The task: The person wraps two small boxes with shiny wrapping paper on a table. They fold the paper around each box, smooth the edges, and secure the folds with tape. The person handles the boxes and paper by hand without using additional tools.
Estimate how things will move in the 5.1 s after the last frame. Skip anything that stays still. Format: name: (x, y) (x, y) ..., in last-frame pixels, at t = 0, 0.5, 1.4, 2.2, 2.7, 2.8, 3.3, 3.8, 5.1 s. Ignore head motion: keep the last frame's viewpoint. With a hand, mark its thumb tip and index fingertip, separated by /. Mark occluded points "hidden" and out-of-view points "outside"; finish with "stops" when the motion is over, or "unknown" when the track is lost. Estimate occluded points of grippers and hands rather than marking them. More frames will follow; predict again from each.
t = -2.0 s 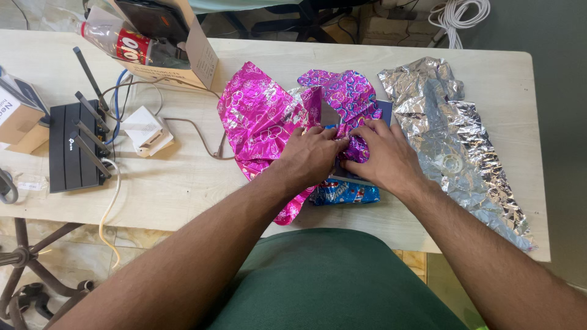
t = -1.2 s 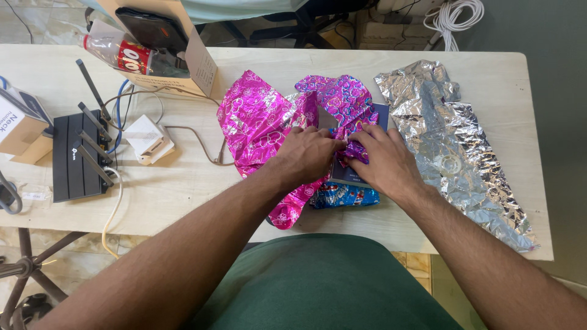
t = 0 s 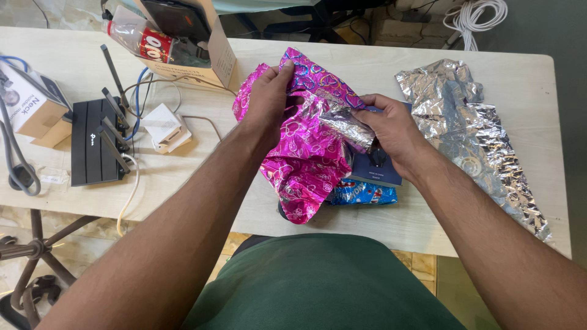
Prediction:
pink foil wrapping paper with hearts: (301, 156) (301, 156) (322, 136) (312, 160) (302, 126) (298, 117) (294, 119) (297, 116) (249, 103)
purple patterned foil paper piece: (326, 93) (261, 100) (259, 141) (258, 110) (232, 91) (221, 85) (201, 68) (209, 70) (181, 87)
left hand: (290, 63)/(297, 77) (288, 106)/(279, 86) (278, 128)/(283, 126) (308, 124)/(314, 117) (280, 107)/(284, 97) (271, 96)/(275, 87) (246, 85)/(240, 71) (247, 97)/(237, 78) (219, 116)/(178, 90)
right hand: (352, 112)/(347, 107) (323, 96)/(312, 77) (334, 154)/(352, 116) (313, 107)/(316, 84) (310, 108)/(338, 76) (305, 116)/(334, 85) (288, 146)/(300, 109) (300, 131)/(296, 129) (291, 125)/(291, 115)

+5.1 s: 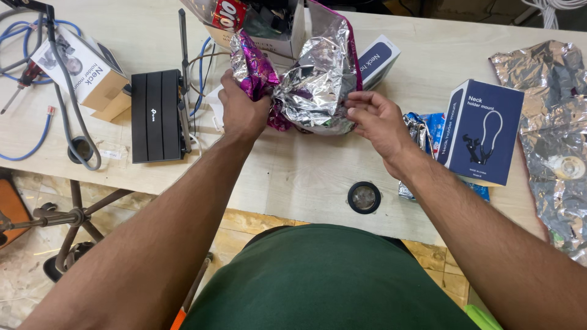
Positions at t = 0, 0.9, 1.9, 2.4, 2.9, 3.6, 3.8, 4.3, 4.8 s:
pink foil wrapping paper with hearts: (312, 84) (287, 87) (262, 87) (281, 80) stops
purple patterned foil paper piece: (251, 64) (259, 51) (259, 51) (259, 51) (259, 51) (259, 51) (259, 51) hidden hidden
navy neck holder mount box: (483, 132) (483, 132) (483, 132) (483, 132) (483, 132) (479, 120) (478, 122) (499, 131) (536, 133)
navy neck holder mount box: (376, 62) (378, 80) (376, 106) (392, 98) (399, 101) (381, 92) (385, 98) (381, 110) (405, 124)
left hand: (268, 98)/(227, 69) (315, 124)/(319, 80) (319, 112)/(341, 58) (362, 121)/(350, 72) (369, 133)/(347, 90) (356, 129)/(326, 84) (356, 132)/(326, 90) (343, 146)/(324, 107) (385, 138)/(369, 117)
right hand: (351, 110)/(348, 99) (360, 116)/(359, 96) (374, 127)/(369, 95) (379, 127)/(382, 93) (382, 131)/(382, 95) (414, 142)/(450, 97) (408, 152)/(461, 105) (424, 156)/(491, 110) (454, 157)/(519, 116)

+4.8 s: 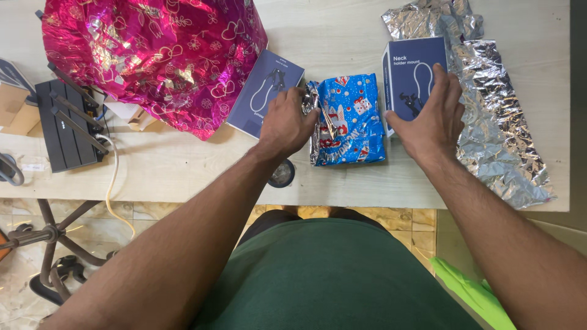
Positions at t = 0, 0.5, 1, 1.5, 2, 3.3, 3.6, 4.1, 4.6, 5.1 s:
navy neck holder mount box: (415, 84) (423, 99) stops
navy neck holder mount box: (265, 96) (257, 117) stops
box wrapped in blue Christmas paper: (347, 120) (348, 122) (357, 103) (394, 52) (380, 52) (324, 62) (259, 86) (220, 98) (196, 108) (195, 102)
left hand: (317, 112)/(300, 93) (331, 130)/(314, 124) (331, 101)/(317, 99) (363, 50)/(324, 3) (324, 41)/(329, 24) (289, 86)/(285, 35) (259, 99)/(255, 55) (248, 104)/(238, 59) (249, 82)/(245, 68) (247, 79)/(244, 74)
right hand: (390, 120)/(441, 69) (361, 137)/(378, 96) (363, 115)/(382, 103) (407, 34)/(395, 56) (388, 57)/(391, 51) (344, 92)/(352, 45) (313, 101)/(310, 56) (304, 112)/(301, 73) (300, 107)/(298, 77) (300, 106)/(298, 80)

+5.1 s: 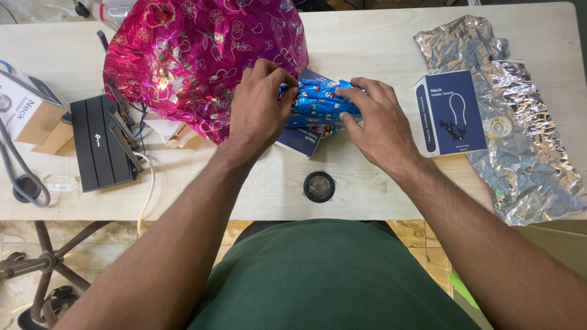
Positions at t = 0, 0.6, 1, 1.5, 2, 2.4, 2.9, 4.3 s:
left hand: (295, 91)/(291, 86) (303, 101)/(296, 96) (305, 102)/(299, 100) (304, 103)/(295, 100) (305, 109)/(294, 104) (305, 104)/(288, 98) (302, 100)/(289, 101) (299, 120)/(295, 108)
right hand: (342, 117)/(341, 93) (316, 126)/(315, 100) (319, 129)/(314, 98) (318, 131)/(315, 100) (316, 133)/(314, 101) stops

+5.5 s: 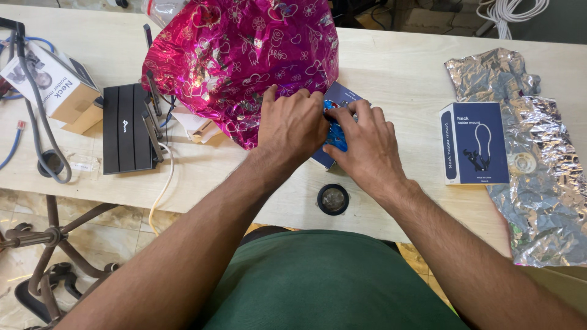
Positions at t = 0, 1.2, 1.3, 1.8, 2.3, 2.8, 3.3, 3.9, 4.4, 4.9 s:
left hand: (318, 118)/(313, 112) (319, 111)/(310, 107) (316, 111)/(312, 110) (317, 109)/(315, 115) (320, 105)/(314, 110) (321, 106)/(316, 109) (327, 110)/(318, 108) (326, 106)/(316, 105) (323, 111)/(322, 110) (325, 104)/(328, 94)

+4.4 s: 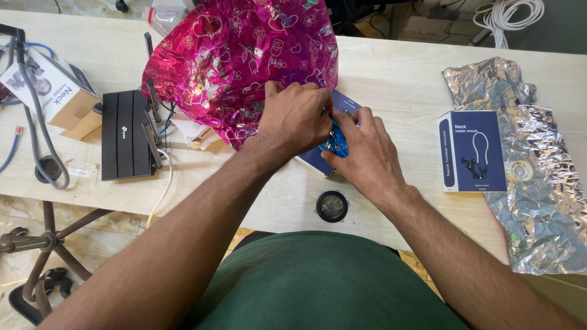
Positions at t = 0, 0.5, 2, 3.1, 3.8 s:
box wrapped in blue Christmas paper: (336, 136) (334, 134) (356, 134) (351, 137) (350, 136)
left hand: (323, 116)/(322, 115) (325, 108)/(328, 98) (313, 92)/(314, 85) (304, 124)/(302, 120) (322, 154)/(314, 136)
right hand: (324, 158)/(337, 114) (321, 158)/(336, 108) (345, 141)/(376, 97) (348, 154)/(370, 101) (347, 155)/(367, 100)

